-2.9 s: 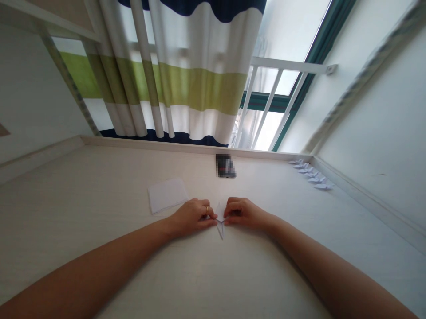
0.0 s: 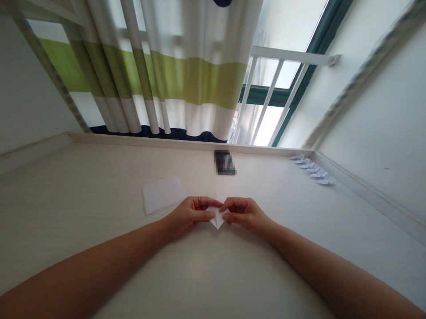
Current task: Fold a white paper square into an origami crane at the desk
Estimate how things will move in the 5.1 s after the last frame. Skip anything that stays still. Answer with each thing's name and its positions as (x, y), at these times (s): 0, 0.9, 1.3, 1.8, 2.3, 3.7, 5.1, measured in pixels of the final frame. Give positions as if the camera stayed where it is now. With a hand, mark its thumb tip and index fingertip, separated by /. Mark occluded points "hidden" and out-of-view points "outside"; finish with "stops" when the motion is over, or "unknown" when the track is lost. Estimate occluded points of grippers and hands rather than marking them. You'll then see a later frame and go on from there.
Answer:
left hand: (216, 216)/(221, 205) (216, 206)/(220, 202) (217, 208)/(220, 202) (219, 213)/(219, 205) (218, 216)/(222, 217) (216, 198)/(221, 205) (224, 216)/(224, 215)
right hand: (224, 216)/(221, 214) (223, 222)/(217, 216) (224, 219)/(219, 217) (225, 221)/(220, 222) (228, 221)/(216, 208) (223, 207)/(223, 210) (226, 202)/(220, 207)

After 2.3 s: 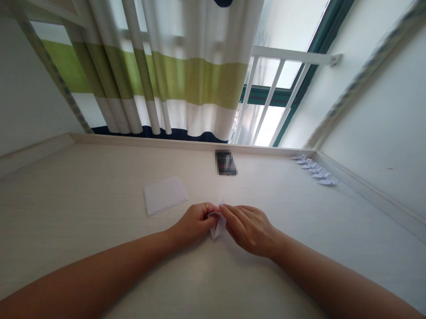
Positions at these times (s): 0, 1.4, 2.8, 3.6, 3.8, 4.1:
partly folded white origami paper: (218, 222) (224, 215) (224, 220) stops
left hand: (220, 217)/(224, 217) (218, 198)/(223, 206) (226, 216)/(226, 215) (226, 217)/(226, 219) stops
right hand: (230, 221)/(218, 209) (225, 208)/(225, 210) (228, 202)/(222, 207) (228, 201)/(225, 205) (222, 207)/(224, 214) (224, 206)/(223, 213)

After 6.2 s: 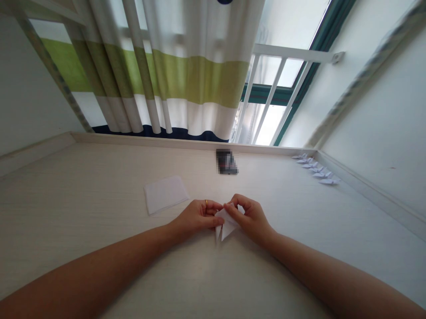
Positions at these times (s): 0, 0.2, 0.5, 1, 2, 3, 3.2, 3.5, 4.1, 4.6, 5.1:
partly folded white origami paper: (226, 222) (226, 222) (226, 220) (225, 221) (221, 221) (223, 222) (222, 223) (219, 211) (216, 214) stops
left hand: (227, 221)/(229, 211) (226, 221)/(229, 210) (226, 219)/(226, 210) (225, 217)/(225, 210) (217, 229)/(228, 207) (224, 224)/(225, 206) (225, 219)/(226, 206) (219, 207)/(217, 197) (220, 208)/(218, 196) (222, 209)/(221, 202) (219, 205)/(218, 202)
right hand: (226, 204)/(232, 213) (225, 205)/(230, 214) (221, 212)/(228, 217) (221, 212)/(228, 221) (222, 214)/(230, 220) (221, 215)/(220, 219) (225, 208)/(220, 207) (232, 195)/(227, 204) (225, 209)/(222, 207) (222, 209)/(222, 205) (220, 209)/(226, 208)

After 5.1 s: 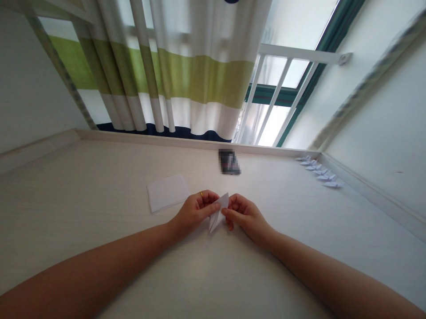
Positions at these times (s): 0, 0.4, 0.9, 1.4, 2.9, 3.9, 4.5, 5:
left hand: (222, 205)/(221, 202) (225, 216)/(224, 202) (226, 214)/(224, 202) (227, 217)/(228, 207) (222, 214)/(228, 214) (227, 215)/(224, 216) stops
right hand: (222, 209)/(229, 208) (223, 211)/(230, 210) (226, 208)/(225, 208) (225, 207)/(229, 214) (236, 202)/(229, 201) (225, 209)/(225, 219) (229, 209)/(230, 219) (229, 211)/(230, 221)

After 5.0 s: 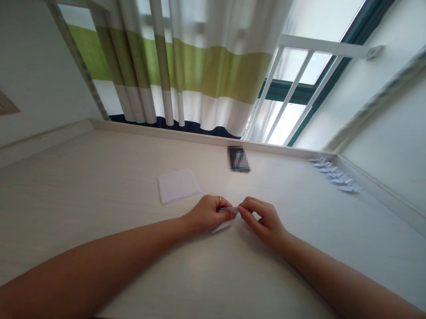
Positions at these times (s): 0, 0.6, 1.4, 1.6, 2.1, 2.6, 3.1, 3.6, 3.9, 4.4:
partly folded white origami paper: (227, 214) (228, 217) (232, 214) (234, 216) (236, 218) (236, 218) (237, 217) (239, 219) stops
left hand: (236, 214)/(235, 213) (237, 220)/(234, 220) (235, 224)/(235, 205) (233, 223)/(236, 214) (235, 222)/(238, 221) (234, 221)/(238, 223) (239, 224)/(237, 222) stops
right hand: (240, 208)/(241, 218) (239, 214)/(232, 212) (239, 204)/(237, 199) (239, 205)/(238, 205) (241, 220)/(236, 214) (239, 218)/(236, 215) (239, 219)/(237, 214) (244, 214)/(244, 215) (247, 215)/(249, 217) (253, 214)/(248, 215)

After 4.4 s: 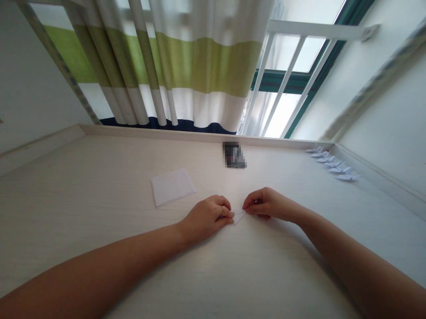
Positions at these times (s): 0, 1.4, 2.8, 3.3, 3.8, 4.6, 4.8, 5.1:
left hand: (235, 220)/(236, 219) (234, 219)/(240, 220) (232, 225)/(239, 221) (233, 223)/(238, 221) (234, 223)/(238, 221) (221, 226)/(220, 221) (219, 228)/(217, 221) (219, 227)/(213, 230)
right hand: (249, 210)/(245, 211) (246, 210)/(249, 216) (253, 219)/(250, 223) (253, 213)/(263, 223) (248, 222)/(240, 217) (251, 215)/(259, 226) (253, 215)/(266, 229) (248, 212)/(260, 221)

